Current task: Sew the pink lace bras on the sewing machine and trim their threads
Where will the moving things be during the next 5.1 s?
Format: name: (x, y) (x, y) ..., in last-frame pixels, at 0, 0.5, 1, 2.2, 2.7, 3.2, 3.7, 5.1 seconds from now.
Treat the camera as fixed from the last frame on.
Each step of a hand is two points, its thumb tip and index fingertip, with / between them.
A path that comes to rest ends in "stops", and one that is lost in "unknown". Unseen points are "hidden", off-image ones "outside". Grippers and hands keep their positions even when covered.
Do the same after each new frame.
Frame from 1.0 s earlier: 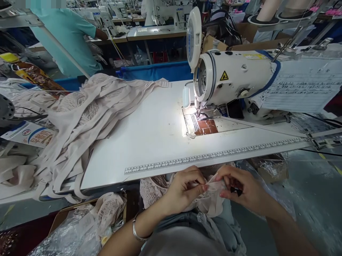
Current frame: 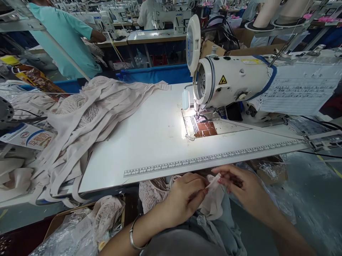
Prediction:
pink lace bra: (212, 199) (212, 199) (212, 202) (216, 186) (196, 189) (194, 190) (199, 191) (213, 195)
black thread snips: (236, 183) (239, 188) (228, 190) (286, 188) (264, 178) (250, 171) (269, 175) (224, 177)
left hand: (204, 189)/(206, 198) (205, 193)/(204, 194) (212, 188)/(211, 196) (185, 177)/(187, 176) (182, 181)/(177, 182) (175, 178)/(172, 173) (180, 183)/(176, 174) (218, 177)/(216, 184)
right hand: (218, 176)/(215, 175) (219, 185)/(220, 190) (217, 190)/(215, 191) (269, 180)/(268, 183) (233, 171)/(240, 169) (230, 167)/(229, 171) (248, 174)/(250, 179) (222, 175)/(214, 177)

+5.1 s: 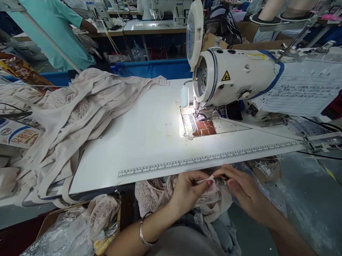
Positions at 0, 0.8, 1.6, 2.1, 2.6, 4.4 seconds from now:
pink lace bra: (212, 199) (211, 198) (207, 195) (208, 196) (208, 200) (175, 199)
black thread snips: (223, 179) (229, 175) (230, 180) (224, 181) (212, 179) (211, 190)
left hand: (217, 180)/(214, 187) (216, 178)/(213, 182) (208, 174)/(207, 177) (210, 177)/(207, 180) (213, 181)/(212, 185) (157, 194)/(151, 203)
right hand: (221, 178)/(213, 179) (225, 174)/(220, 176) (217, 183)/(221, 177) (227, 183)/(213, 176) (210, 178)/(210, 182) (207, 189)/(206, 193)

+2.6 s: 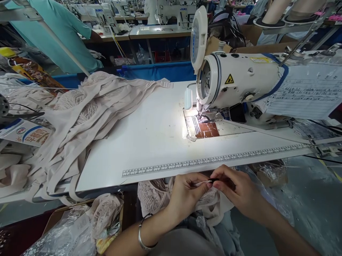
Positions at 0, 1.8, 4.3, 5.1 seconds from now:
pink lace bra: (211, 202) (177, 200) hidden (191, 149)
black thread snips: (215, 181) (214, 193) hidden (198, 149)
left hand: (216, 183)/(215, 187) (160, 195)/(154, 204) unknown
right hand: (212, 180)/(213, 184) (210, 192)/(208, 196) unknown

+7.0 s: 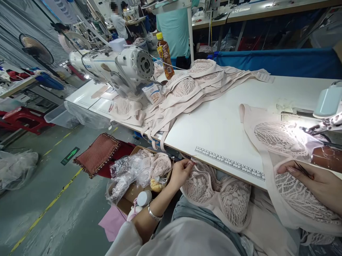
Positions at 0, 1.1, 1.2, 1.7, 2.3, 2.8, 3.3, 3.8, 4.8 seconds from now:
pink lace bra: (286, 164) (285, 163) (284, 163) (282, 163) (285, 164) (277, 157) (269, 161) (294, 177) (309, 184)
black thread snips: (304, 171) (303, 171) (303, 170) (307, 170) (307, 170) (290, 159) (270, 172) (324, 181) (328, 148)
pink lace bra: (217, 193) (217, 193) (217, 193) (232, 184) stops
left hand: (194, 163)/(195, 167) (189, 157)/(190, 160) (190, 157)/(191, 160) (251, 179)/(253, 173) (294, 164)/(260, 168) (291, 166)/(275, 179) (278, 126)/(265, 130) (287, 152)/(294, 149) (308, 164)/(305, 145)
right hand: (281, 167)/(279, 172) (282, 167)/(278, 172) (282, 166)/(279, 172) (289, 161)/(278, 171) (294, 158)/(286, 171) (280, 153)/(284, 164) (268, 173)/(265, 173) (313, 175)/(318, 188) (320, 143)/(319, 150)

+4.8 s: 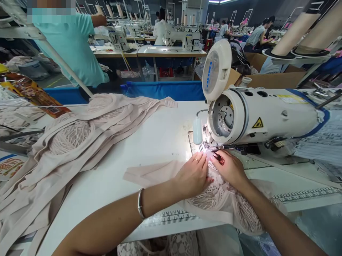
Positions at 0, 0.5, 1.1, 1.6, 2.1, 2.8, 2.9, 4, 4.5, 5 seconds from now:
pink lace bra: (219, 198) (219, 198) (218, 197) (218, 196) (219, 196) (217, 192) (216, 189) (218, 181) (216, 179) (215, 177)
black thread snips: (217, 157) (212, 165) (212, 164) (212, 164) (212, 162) (210, 160) (209, 159) (220, 170) (220, 166) (220, 164)
left hand: (213, 178)/(208, 159) (214, 180)/(210, 164) (213, 179)/(208, 162) (213, 177)/(208, 156) (212, 176)/(207, 156) (201, 166)/(206, 169) (200, 165)/(205, 169) (213, 177)/(203, 176) (212, 178)/(206, 170) (212, 178)/(206, 164)
right hand: (213, 156)/(215, 159) (215, 160)/(210, 158) (218, 162)/(208, 154) (219, 162)/(208, 154) (218, 161)/(210, 155) (218, 158)/(209, 158) (217, 158)/(208, 157) (226, 169)/(210, 154) (225, 165)/(209, 154) (224, 163)/(209, 154)

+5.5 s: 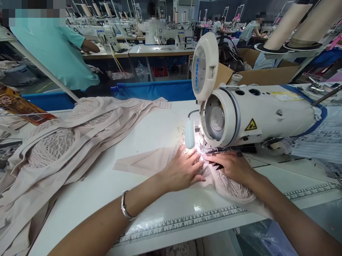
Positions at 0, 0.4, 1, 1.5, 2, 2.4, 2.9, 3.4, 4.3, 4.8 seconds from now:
pink lace bra: (212, 178) (212, 177) (213, 175) (208, 170) (207, 168) (205, 166) (205, 165) (209, 169) (200, 171) (192, 170)
left hand: (207, 180)/(202, 164) (206, 178)/(202, 165) (207, 177)/(202, 165) (205, 174)/(201, 158) (193, 164)/(199, 163) (189, 158)/(194, 161) (189, 157)/(194, 160) (204, 176)/(204, 160) (195, 163)/(204, 160) (189, 154)/(198, 153)
right hand: (218, 163)/(204, 158) (219, 165)/(213, 158) (228, 163)/(209, 162) (226, 162)/(205, 156) (228, 164)/(208, 156) (223, 164)/(208, 156) (219, 164)/(215, 162) (221, 161)/(210, 155) (224, 164)/(206, 155) (220, 161)/(206, 155)

